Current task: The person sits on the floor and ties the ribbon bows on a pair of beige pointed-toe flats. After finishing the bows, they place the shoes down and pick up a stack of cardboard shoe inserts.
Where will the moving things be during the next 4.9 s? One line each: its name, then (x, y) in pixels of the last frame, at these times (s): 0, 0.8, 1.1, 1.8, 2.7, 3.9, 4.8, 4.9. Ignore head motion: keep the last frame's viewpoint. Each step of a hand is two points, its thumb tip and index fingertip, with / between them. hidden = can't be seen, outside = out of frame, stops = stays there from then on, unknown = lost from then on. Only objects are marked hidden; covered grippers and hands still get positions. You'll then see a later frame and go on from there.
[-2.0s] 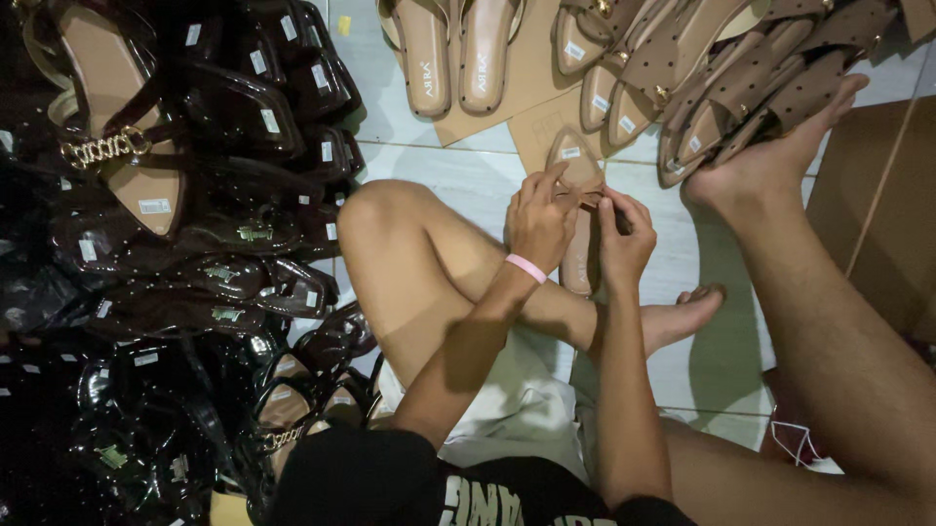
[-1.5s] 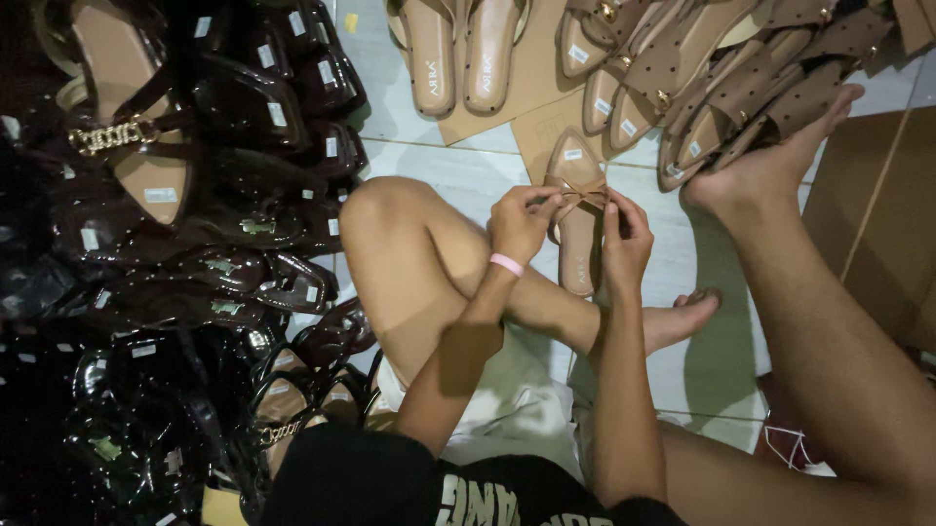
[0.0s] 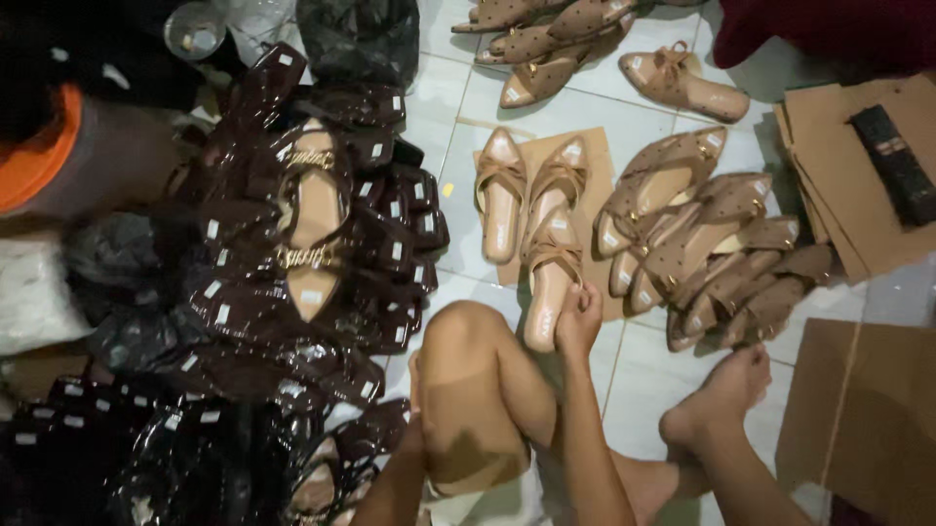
beige pointed flat with ribbon bow: (551, 281) (576, 222) (573, 220) (569, 202) (624, 187) stops
pair of brown sandals with gold chains: (313, 216) (313, 216) (313, 216) (313, 216) (313, 216) (313, 216) (586, 304) (671, 366)
left hand: (457, 363)/(459, 364) (462, 365)/(463, 369) (464, 359)/(466, 364) (460, 373)/(461, 378) (490, 377)/(488, 381) (424, 302)/(389, 297) (568, 356)/(538, 318) (625, 402)/(615, 363)
right hand: (575, 288)/(579, 283) (592, 241)/(600, 236) (590, 237)/(598, 232) (590, 217)/(597, 214) (641, 177)/(657, 149) (619, 406)/(607, 377) (653, 379)/(658, 329) (677, 345)/(671, 318)

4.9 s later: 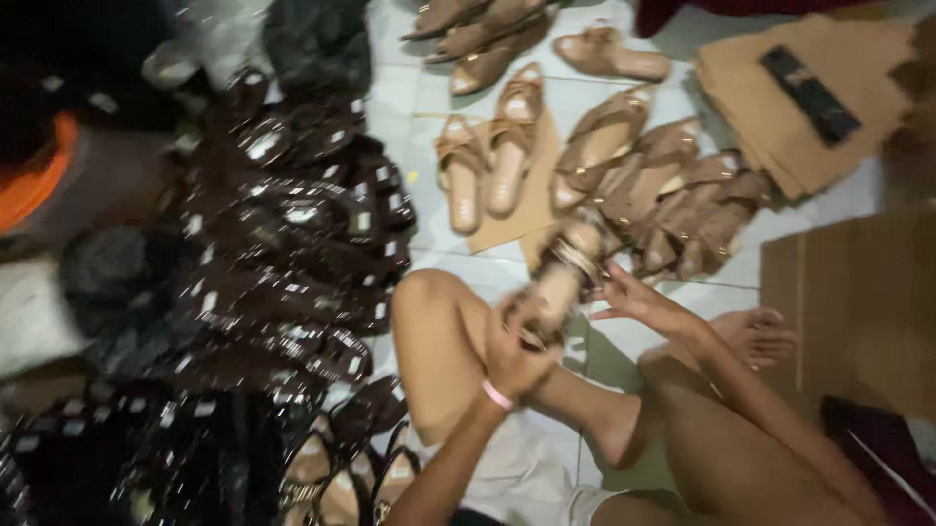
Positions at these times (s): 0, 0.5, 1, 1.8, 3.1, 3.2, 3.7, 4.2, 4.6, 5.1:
pair of brown sandals with gold chains: (563, 281) (611, 339) (509, 259) (271, 257) (256, 237) stops
pair of tan polka-dot flats: (724, 226) (724, 226) (724, 226) (724, 226) (728, 192) (730, 188) (774, 137) (555, 246) (560, 238) (542, 175)
pair of tan polka-dot flats: (687, 215) (687, 215) (687, 215) (687, 215) (687, 215) (687, 215) (687, 215) (687, 215) (687, 215) (647, 200)
left hand: (558, 345)/(538, 306) (604, 348)/(603, 322) (502, 274)/(491, 260) (326, 246)/(266, 246) (564, 276)/(565, 260) (564, 276)/(565, 260) (555, 285)/(556, 271) (554, 285)/(537, 251) (558, 273)/(545, 238) (544, 207)/(522, 177)
right hand: (606, 283)/(603, 262) (638, 300)/(622, 307) (652, 305)/(634, 306) (646, 299)/(635, 291) (657, 251)/(697, 252) (658, 247)/(698, 248) (696, 178)/(738, 182) (579, 313)/(569, 275) (687, 237)/(717, 237) (629, 252)/(654, 226)

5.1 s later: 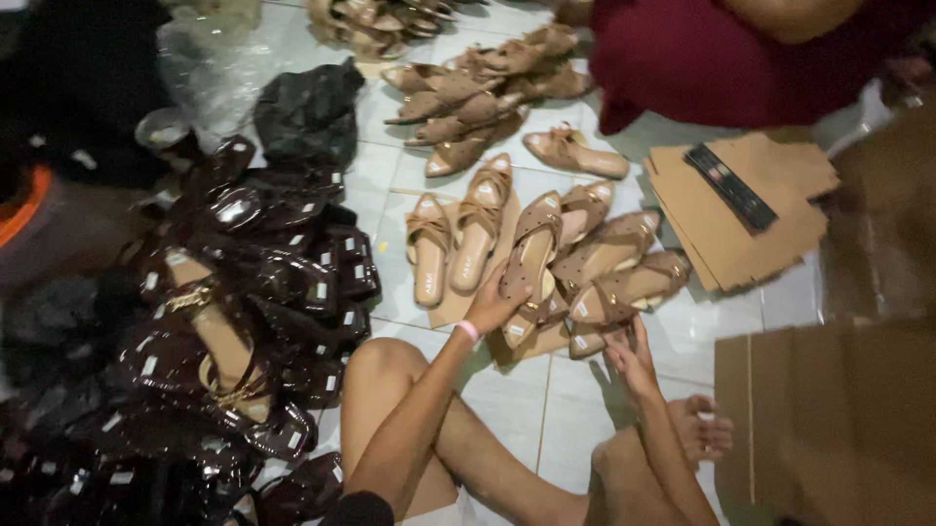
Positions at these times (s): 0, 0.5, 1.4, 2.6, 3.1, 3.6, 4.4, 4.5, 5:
pair of tan polka-dot flats: (529, 266) (530, 208) stops
pair of tan polka-dot flats: (629, 298) (618, 282) stops
left hand: (529, 293)/(510, 260) (525, 345)/(503, 294) (527, 357)/(526, 320) (558, 372)/(568, 335) (556, 387)/(566, 359) (560, 356)/(565, 334) (581, 359)/(585, 328) stops
right hand: (611, 341)/(635, 316) (608, 344)/(621, 311) (583, 339)/(579, 321) (615, 359)/(613, 346) (609, 374)/(608, 359) (608, 350)/(604, 338) (707, 276)/(721, 277) (709, 273)/(718, 276) (714, 218)/(757, 177)

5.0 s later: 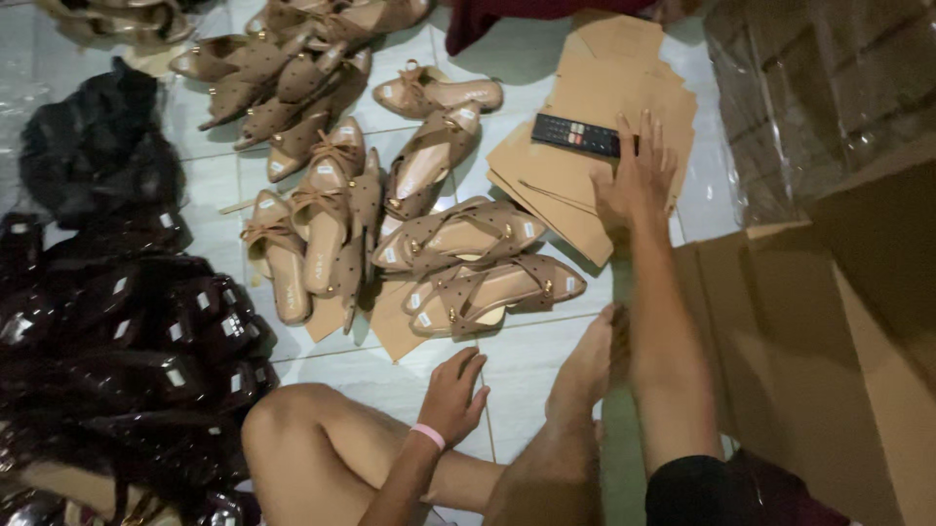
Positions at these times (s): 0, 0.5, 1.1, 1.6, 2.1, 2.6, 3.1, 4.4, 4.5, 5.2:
black remote control: (582, 139) (462, 245) (424, 249) stops
stack of cardboard inserts: (592, 143) (592, 143) (592, 143) (612, 171) (639, 171) (623, 180) (503, 233) (465, 412) (474, 415) (571, 371)
left hand: (486, 389)/(484, 354) (481, 364)/(476, 349) (483, 387)/(482, 368) (486, 375)/(479, 358) (486, 382)/(480, 367) (492, 379)/(483, 359) (423, 354)/(424, 338) (422, 397)/(382, 321) (425, 402)/(381, 319) (436, 369)/(390, 290)
right hand: (598, 177)/(630, 121) (478, 274)/(498, 223) (600, 228)/(602, 229) (628, 205)/(612, 206) (654, 177)/(636, 167) (649, 197)/(634, 189) (626, 286)/(603, 292) (614, 377)/(617, 309) (618, 381)/(627, 308) (599, 351)/(622, 296)

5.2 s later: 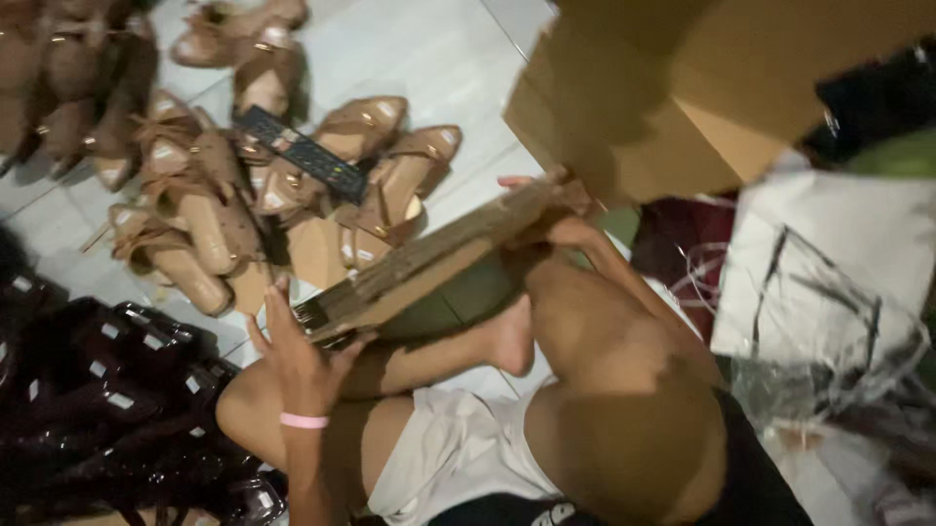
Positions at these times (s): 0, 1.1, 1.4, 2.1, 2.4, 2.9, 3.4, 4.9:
stack of cardboard inserts: (436, 260) (416, 264) (453, 294) (474, 329) (475, 334) (412, 272) (431, 271) (150, 356)
left hand: (366, 341)/(272, 295) (361, 341)/(341, 309) (392, 350)/(392, 294) (424, 243)/(434, 218) (380, 178)/(387, 156) (238, 308)/(233, 290) outside/(259, 522) (327, 460)/(322, 462)
right hand: (507, 245)/(500, 187) (514, 223)/(514, 187) (534, 210)/(520, 223) (576, 243)/(573, 245) (555, 268)/(536, 255) (506, 270)/(507, 245) (486, 245)/(499, 259) (392, 363)/(368, 361)

